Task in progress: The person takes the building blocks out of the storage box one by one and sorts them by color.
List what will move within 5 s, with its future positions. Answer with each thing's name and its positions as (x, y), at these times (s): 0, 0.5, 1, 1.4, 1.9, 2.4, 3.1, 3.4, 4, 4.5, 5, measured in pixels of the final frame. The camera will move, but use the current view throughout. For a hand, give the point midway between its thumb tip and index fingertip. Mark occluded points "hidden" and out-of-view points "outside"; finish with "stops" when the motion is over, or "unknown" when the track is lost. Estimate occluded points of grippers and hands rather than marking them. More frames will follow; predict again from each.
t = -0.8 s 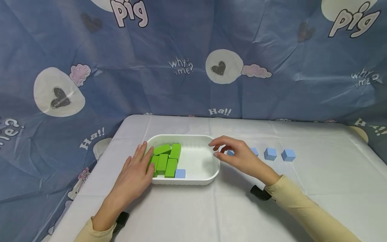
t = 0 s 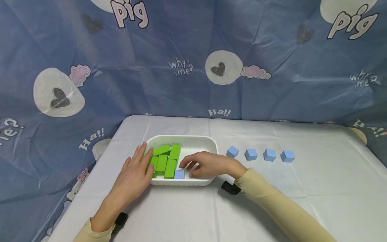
light blue cube: (180, 174) (179, 175) (180, 175) (180, 174) (179, 163) (186, 149) (197, 150) (209, 147) (234, 144) (259, 144) (279, 142)
right hand: (182, 173) (179, 175) (178, 176) (177, 176) (176, 165) (182, 150) (192, 150) (206, 148) (231, 145) (256, 145) (276, 143)

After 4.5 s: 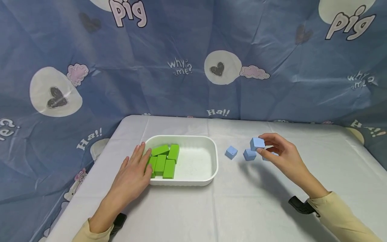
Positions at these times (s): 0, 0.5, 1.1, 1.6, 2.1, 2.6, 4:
light blue cube: (258, 144) (278, 142) (295, 144) (307, 147) (306, 156) stops
right hand: (255, 145) (275, 143) (291, 144) (302, 147) (303, 154) (302, 156) (297, 141)

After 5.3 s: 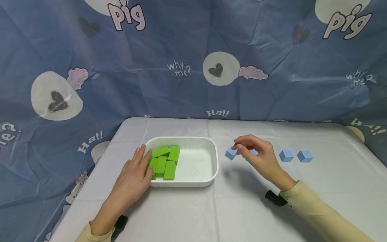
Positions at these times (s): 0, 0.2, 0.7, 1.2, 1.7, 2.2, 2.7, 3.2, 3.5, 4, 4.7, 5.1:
right hand: (232, 146) (223, 145) (204, 145) (189, 145) (179, 147) (176, 149) (175, 150) (175, 148) (173, 146) (166, 147) (173, 154) (178, 154)

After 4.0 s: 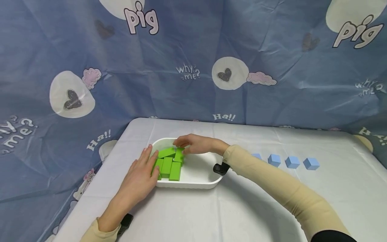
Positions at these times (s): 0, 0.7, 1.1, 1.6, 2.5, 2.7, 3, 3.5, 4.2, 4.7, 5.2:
green rectangular block: (179, 156) (182, 160) (186, 161) (189, 162) (187, 161) (186, 159) (185, 156) (187, 150) (205, 150) (224, 154) (237, 162)
right hand: (174, 148) (179, 155) (185, 156) (189, 160) (186, 161) (184, 159) (184, 155) (186, 149) (203, 150) (221, 154) (235, 164)

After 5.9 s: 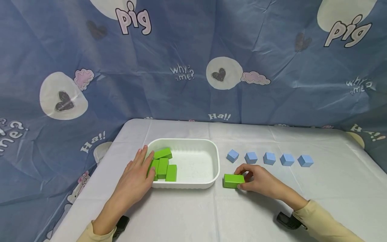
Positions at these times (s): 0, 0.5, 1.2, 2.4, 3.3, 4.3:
right hand: (232, 181) (234, 182) (230, 165) (178, 170) (175, 170) (174, 177)

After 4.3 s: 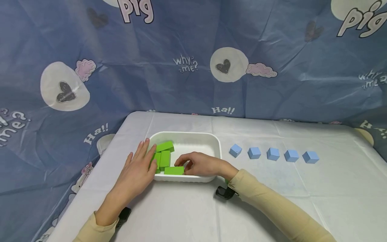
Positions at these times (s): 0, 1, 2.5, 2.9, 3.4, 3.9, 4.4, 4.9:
green rectangular block: (174, 171) (175, 166) (183, 146) (199, 146) (233, 152) (251, 162) (260, 169) (264, 175)
right hand: (176, 171) (179, 163) (187, 144) (203, 144) (237, 152) (255, 161) (263, 167) (264, 175)

